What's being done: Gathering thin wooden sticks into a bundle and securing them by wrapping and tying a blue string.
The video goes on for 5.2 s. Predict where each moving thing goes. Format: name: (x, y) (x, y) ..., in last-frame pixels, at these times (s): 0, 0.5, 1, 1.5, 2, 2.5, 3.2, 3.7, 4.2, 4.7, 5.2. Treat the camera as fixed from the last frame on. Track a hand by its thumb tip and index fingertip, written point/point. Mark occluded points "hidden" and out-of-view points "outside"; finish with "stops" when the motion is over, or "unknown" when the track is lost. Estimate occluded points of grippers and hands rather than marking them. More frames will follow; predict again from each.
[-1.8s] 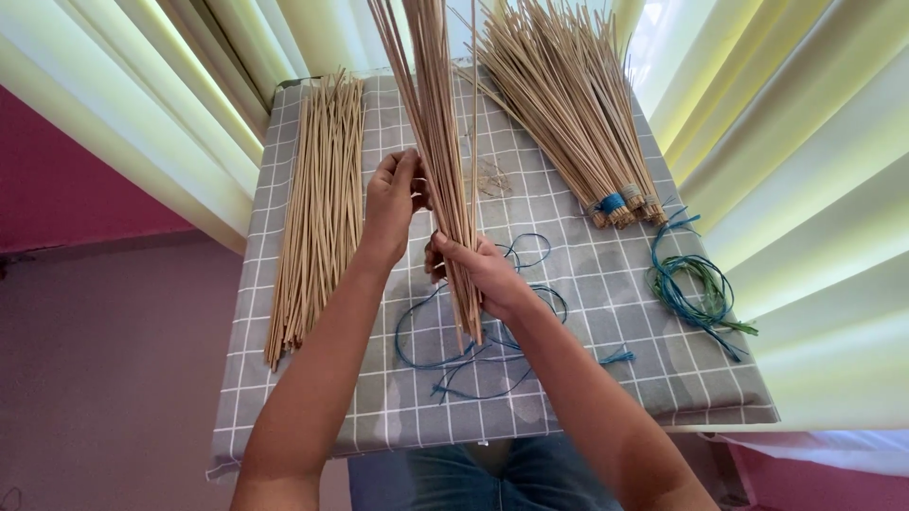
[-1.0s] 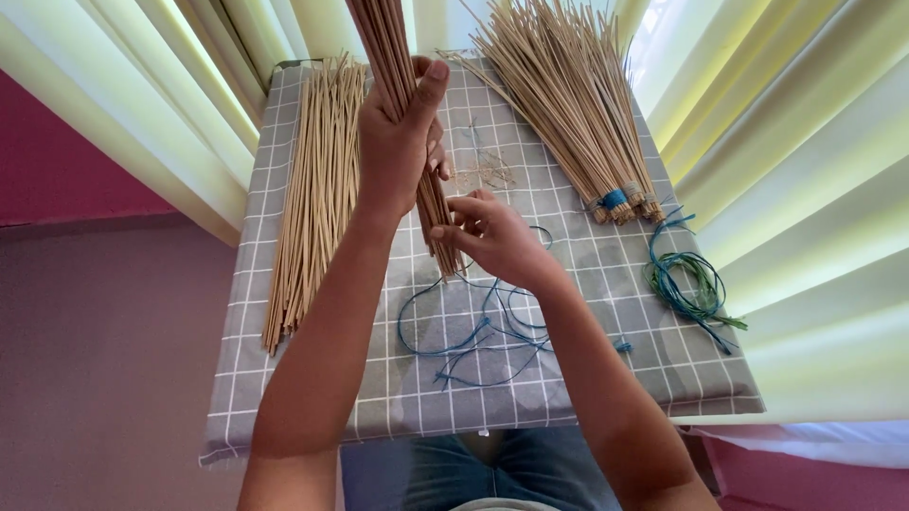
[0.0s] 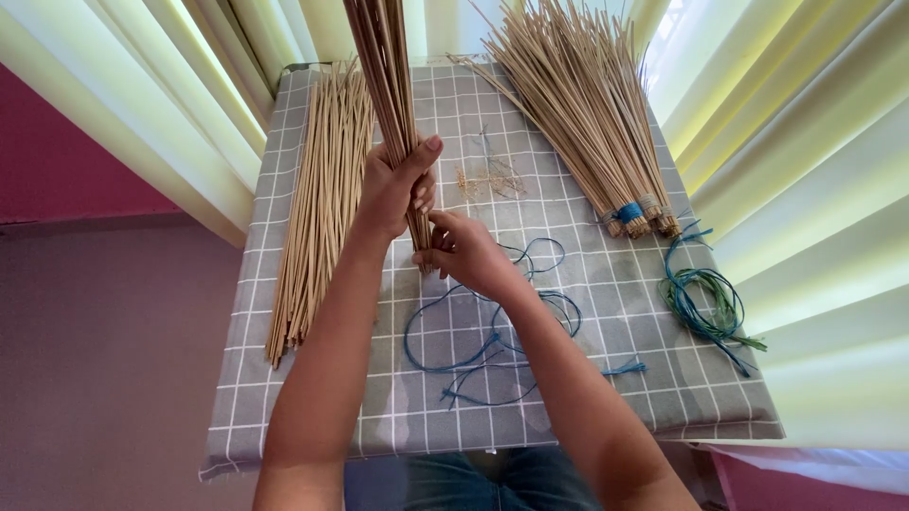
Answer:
bundle of thin wooden sticks: (395, 106) (405, 104) (411, 107) (402, 102) (393, 99) (401, 100) (260, 106) (221, 186) (331, 193) (271, 338) (278, 382)
left hand: (436, 138)/(426, 167) (450, 154)/(435, 181) (459, 158)/(445, 183) (446, 143)/(437, 167) (443, 160)/(436, 190) (450, 167)/(440, 205) (387, 156)/(387, 207) (398, 245)/(398, 296) (472, 349)/(499, 326) (486, 370)/(494, 365) (467, 348)/(463, 349)
right hand: (414, 257)/(417, 223) (420, 253)/(421, 228) (420, 246)/(424, 242) (421, 248)/(424, 236) (426, 251)/(425, 240) (436, 249)/(436, 246) (410, 275)/(423, 217) (450, 340)/(463, 342) (488, 371)/(519, 384) (487, 421)/(516, 438) (611, 296)/(571, 270)

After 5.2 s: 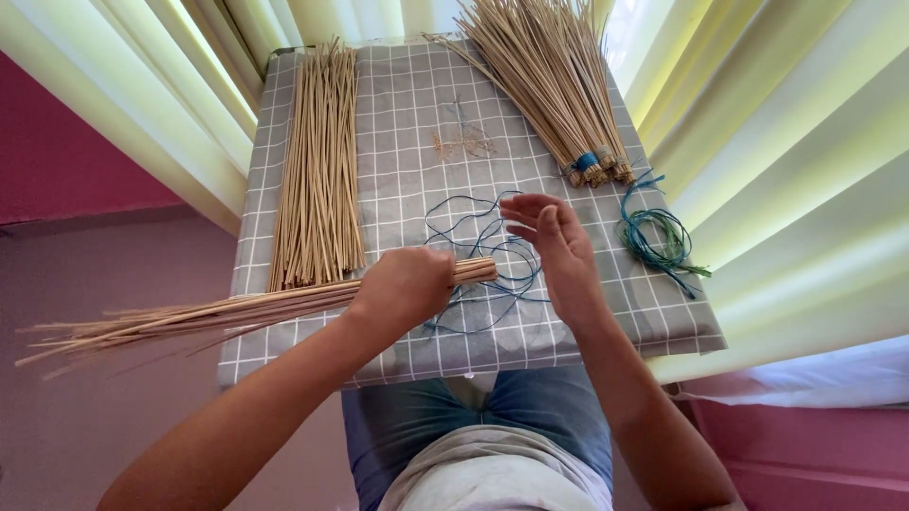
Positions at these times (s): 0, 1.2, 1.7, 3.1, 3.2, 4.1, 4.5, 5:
bundle of thin wooden sticks: (277, 305) (282, 350) (281, 344) (307, 301) (317, 305) (282, 308) (260, 319) (238, 328)
blue string: (462, 234) (461, 262) (474, 220) (483, 238) (480, 247) (503, 196) (510, 209) (504, 226)
left hand: (440, 277)/(438, 278) (450, 350)/(459, 315) (443, 314)/(449, 295) (463, 234)/(450, 217) (475, 243)/(470, 220) (447, 260)/(440, 241) (424, 277)/(419, 261) (403, 283)/(396, 268)
right hand: (551, 209)/(522, 196) (499, 296)/(501, 290) (521, 222)/(523, 217) (501, 185)/(500, 178) (499, 185)/(496, 178) (557, 144)/(552, 140) (598, 157)/(594, 156) (617, 180)/(615, 181)

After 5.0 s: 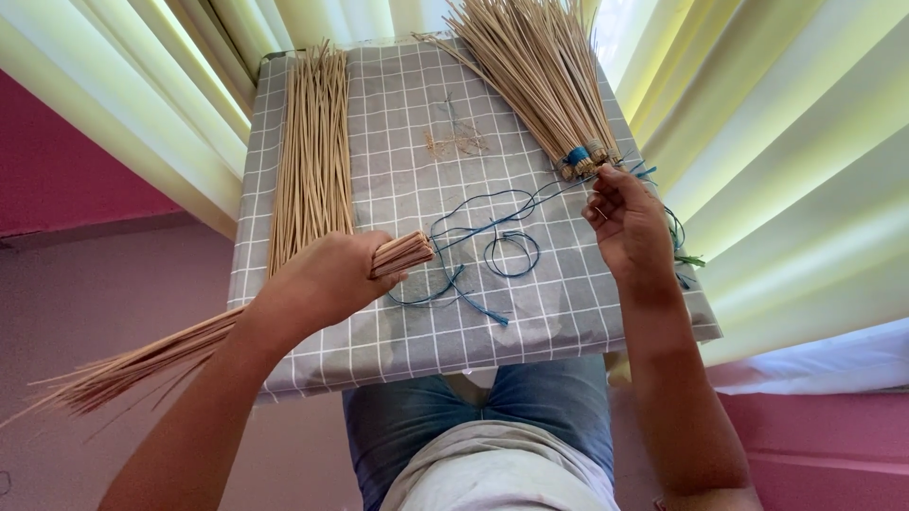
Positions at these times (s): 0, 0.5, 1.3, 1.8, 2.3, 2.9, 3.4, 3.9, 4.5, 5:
bundle of thin wooden sticks: (234, 326) (227, 318) (225, 314) (216, 321) (215, 320) (200, 318) (213, 311) (253, 287) (267, 285) (252, 287)
blue string: (497, 220) (495, 232) (495, 226) (489, 248) (473, 296) (447, 257) (485, 138) (499, 158) (492, 192) (485, 180)
left hand: (397, 278)/(390, 264) (391, 274)/(378, 258) (382, 270)/(371, 265) (362, 269)/(356, 262) (357, 288)/(361, 284) (353, 269)/(355, 271) (355, 255)/(358, 251) (381, 233)/(382, 192) (417, 228)/(416, 216) (399, 222)/(394, 217)
right hand: (607, 171)/(605, 172) (600, 202)/(600, 205) (609, 192)/(608, 192) (576, 238)/(581, 242) (576, 256)/(578, 279) (448, 237)/(442, 240) (515, 133)/(513, 135) (549, 160)/(542, 153) (521, 184)/(508, 170) (542, 217)/(527, 178)

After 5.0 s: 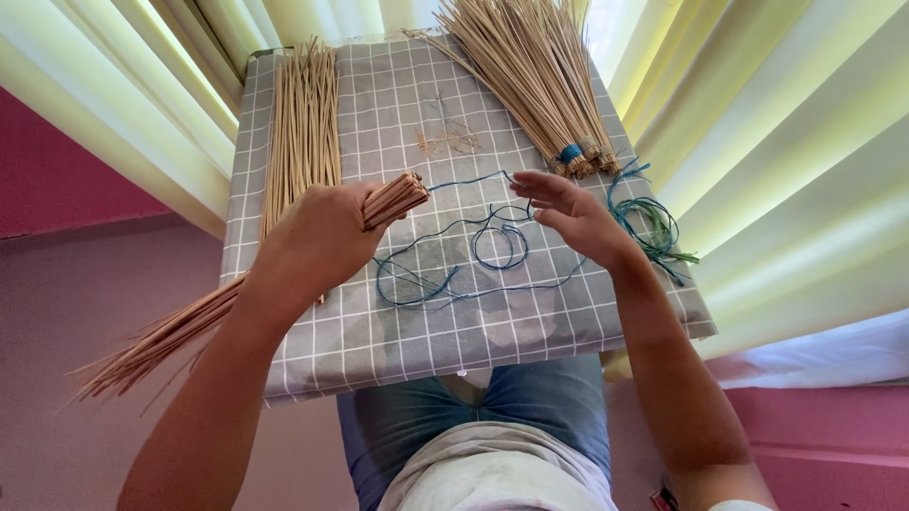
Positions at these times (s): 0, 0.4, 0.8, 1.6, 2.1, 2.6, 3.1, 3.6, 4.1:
bundle of thin wooden sticks: (237, 292) (210, 303) (237, 301) (304, 291) (295, 295) (292, 294) (291, 298) (291, 305) (284, 296)
blue string: (476, 179) (470, 180) (472, 189) (471, 180) (470, 224) (454, 242) (456, 254) (459, 263) (481, 233)
left hand: (388, 222)/(383, 217) (348, 212)/(344, 202) (385, 226)/(384, 192) (451, 239)/(454, 219) (446, 223)/(447, 196) (445, 227)/(444, 204) (446, 230)/(440, 220) (458, 249)/(445, 250) (437, 243)/(428, 236)
right hand: (534, 215)/(518, 176) (536, 190)/(529, 176) (518, 194)/(508, 196) (504, 202)/(490, 213) (472, 240)/(454, 237) (484, 229)/(469, 214) (459, 236)/(458, 235) (481, 227)/(473, 227) (514, 245)/(503, 255)

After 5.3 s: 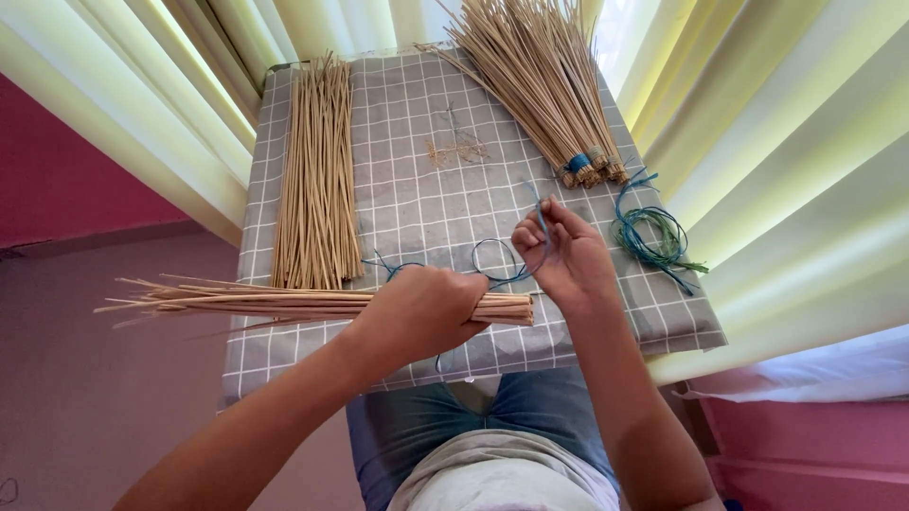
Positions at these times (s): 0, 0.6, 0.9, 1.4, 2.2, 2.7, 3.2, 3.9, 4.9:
bundle of thin wooden sticks: (320, 304) (293, 317) (295, 323) (284, 315) (285, 307) (271, 311) (264, 306) (260, 307) (236, 328)
blue string: (490, 277) (491, 245) (499, 242) (481, 218) (465, 227) (477, 212) (506, 202) (470, 240) (445, 299)
left hand: (484, 321)/(476, 306) (459, 294)/(452, 285) (457, 279)/(449, 271) (429, 256)/(415, 247) (429, 251)/(443, 194) (435, 246)/(437, 221) (415, 255)/(420, 234) (401, 258)/(401, 242) (458, 334)/(423, 291)
right hand: (549, 200)/(542, 205) (490, 121)/(496, 116) (471, 116)/(473, 118) (536, 106)/(522, 120) (471, 242)/(462, 252) (515, 218)/(499, 219) (578, 178)/(560, 182) (456, 260)/(452, 219) (457, 301)/(456, 291)

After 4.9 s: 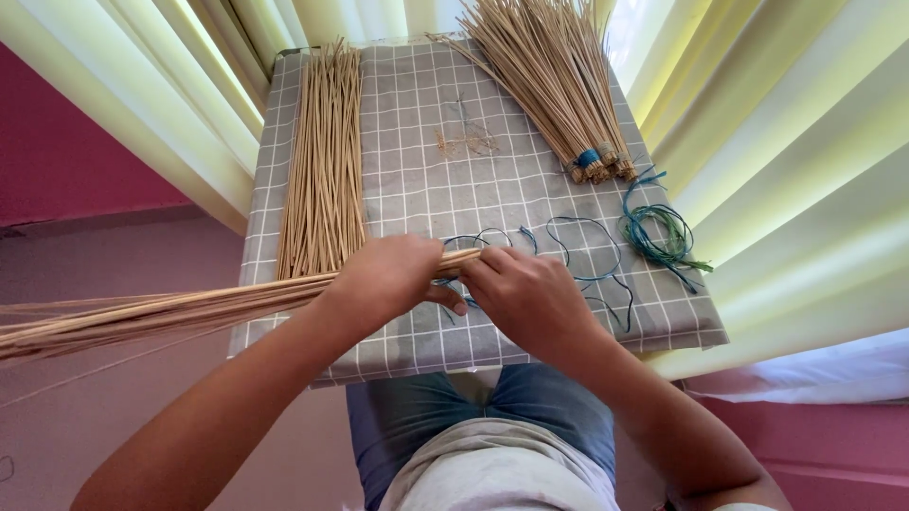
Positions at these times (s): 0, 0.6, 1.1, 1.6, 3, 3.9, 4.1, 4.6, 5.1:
bundle of thin wooden sticks: (249, 301) (253, 315) (265, 325) (273, 320) (264, 324) (287, 316) (302, 316) (299, 317) (285, 313)
blue string: (454, 281) (484, 275) (477, 282) (480, 290) (483, 303) (467, 271) (470, 267) (461, 250) (456, 250)
left hand: (467, 316)/(432, 273) (452, 281)/(452, 252) (468, 313)/(453, 309) (475, 301)/(458, 301) (471, 321)/(463, 318) (473, 293)/(458, 298) (473, 288)/(454, 296) (470, 267)/(444, 277) (462, 268)/(438, 279)
right hand: (468, 282)/(466, 273) (507, 282)/(504, 275) (474, 248)/(474, 245) (477, 272)/(470, 271) (477, 277)/(481, 285) (464, 287)/(450, 286) (469, 286)/(449, 281) (459, 292)/(451, 261) (482, 268)/(476, 267)

